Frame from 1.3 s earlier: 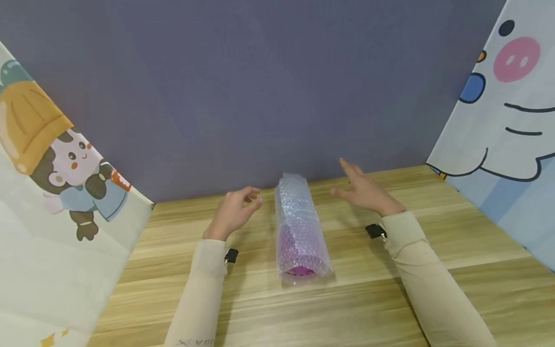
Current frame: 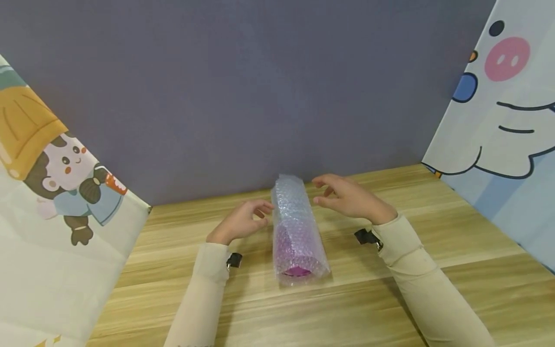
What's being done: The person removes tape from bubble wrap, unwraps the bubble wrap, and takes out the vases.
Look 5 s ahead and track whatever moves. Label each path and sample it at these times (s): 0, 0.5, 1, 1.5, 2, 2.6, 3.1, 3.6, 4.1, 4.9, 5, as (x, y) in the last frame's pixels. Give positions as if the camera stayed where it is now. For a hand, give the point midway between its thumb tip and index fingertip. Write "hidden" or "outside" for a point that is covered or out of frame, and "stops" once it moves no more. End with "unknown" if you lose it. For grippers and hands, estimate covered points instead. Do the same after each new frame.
left hand: (274, 217) (279, 220) (286, 221) (298, 221) (302, 220) (302, 219) (303, 219) (302, 219) (302, 219) (295, 226) (295, 226)
right hand: (316, 192) (309, 199) (307, 206) (305, 209) (304, 214) (305, 218) (305, 216) (305, 215) (305, 214) (303, 221) (304, 222)

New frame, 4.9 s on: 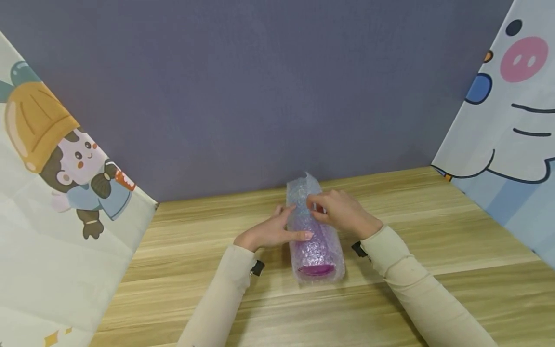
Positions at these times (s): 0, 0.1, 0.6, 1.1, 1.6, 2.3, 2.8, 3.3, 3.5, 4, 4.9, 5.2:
clear bubble wrap sheet: (313, 229) (313, 229) (313, 229) (314, 229) (315, 229) (314, 230) (314, 230) (315, 230) (316, 230) (320, 223) (323, 222) (324, 222)
right hand: (313, 214) (314, 215) (317, 213) (319, 212) (321, 210) (323, 210) (323, 213) (329, 214) (331, 212) (340, 203) (352, 201) (355, 201)

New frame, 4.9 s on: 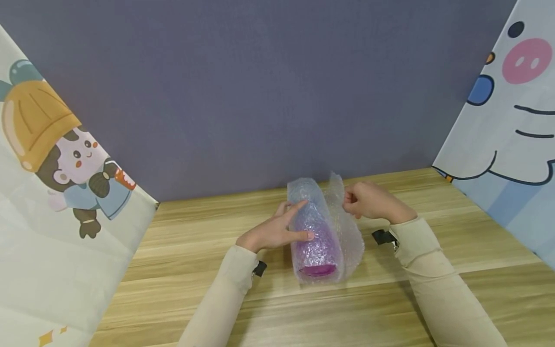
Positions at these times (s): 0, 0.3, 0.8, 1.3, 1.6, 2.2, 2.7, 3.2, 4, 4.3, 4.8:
right hand: (353, 208) (357, 209) (365, 211) (373, 214) (377, 219) (381, 224) (382, 224) (384, 228) (384, 228) (389, 224) (385, 207)

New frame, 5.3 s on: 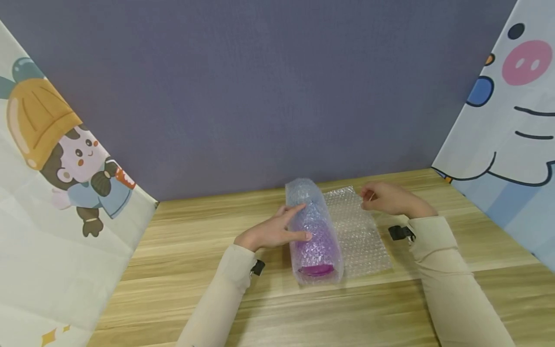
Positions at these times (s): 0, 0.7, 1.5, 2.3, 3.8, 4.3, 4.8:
clear bubble wrap sheet: (331, 232) (330, 232) (329, 232) (328, 232) (326, 233) (322, 246) (318, 250)
blue and purple glass vase: (311, 235) (311, 235) (302, 243) stops
left hand: (311, 220) (309, 219) (307, 219) (320, 227) (321, 255) (313, 267) (304, 261)
right hand: (364, 204) (348, 225) (344, 224) (344, 222) (345, 232) (344, 245) (342, 249)

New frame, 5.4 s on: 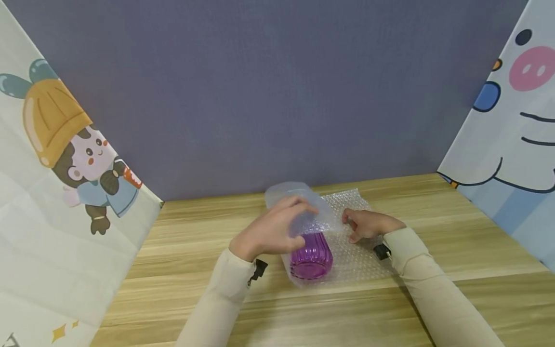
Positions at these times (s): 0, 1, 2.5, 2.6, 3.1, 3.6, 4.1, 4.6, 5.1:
clear bubble wrap sheet: (327, 234) (328, 236) (323, 237) (323, 237) (323, 237) (321, 237) (320, 237) stops
left hand: (313, 228) (297, 205) (279, 198) (278, 197) (277, 198) (274, 201) (272, 203) (271, 204) (268, 207)

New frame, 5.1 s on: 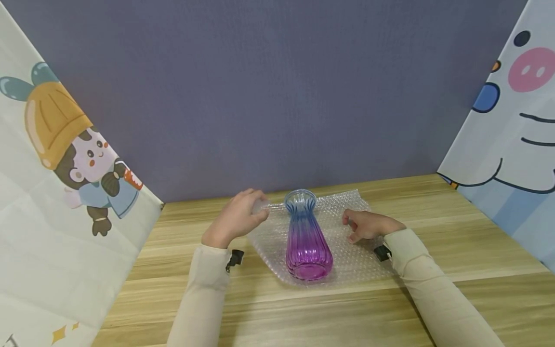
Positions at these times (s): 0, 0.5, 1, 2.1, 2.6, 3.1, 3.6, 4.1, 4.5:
clear bubble wrap sheet: (317, 238) (315, 238) (312, 239) (304, 240) (302, 240) stops
left hand: (270, 207) (266, 211) (262, 221) (258, 230) (252, 228) (241, 232) (240, 228) (234, 226) (224, 225)

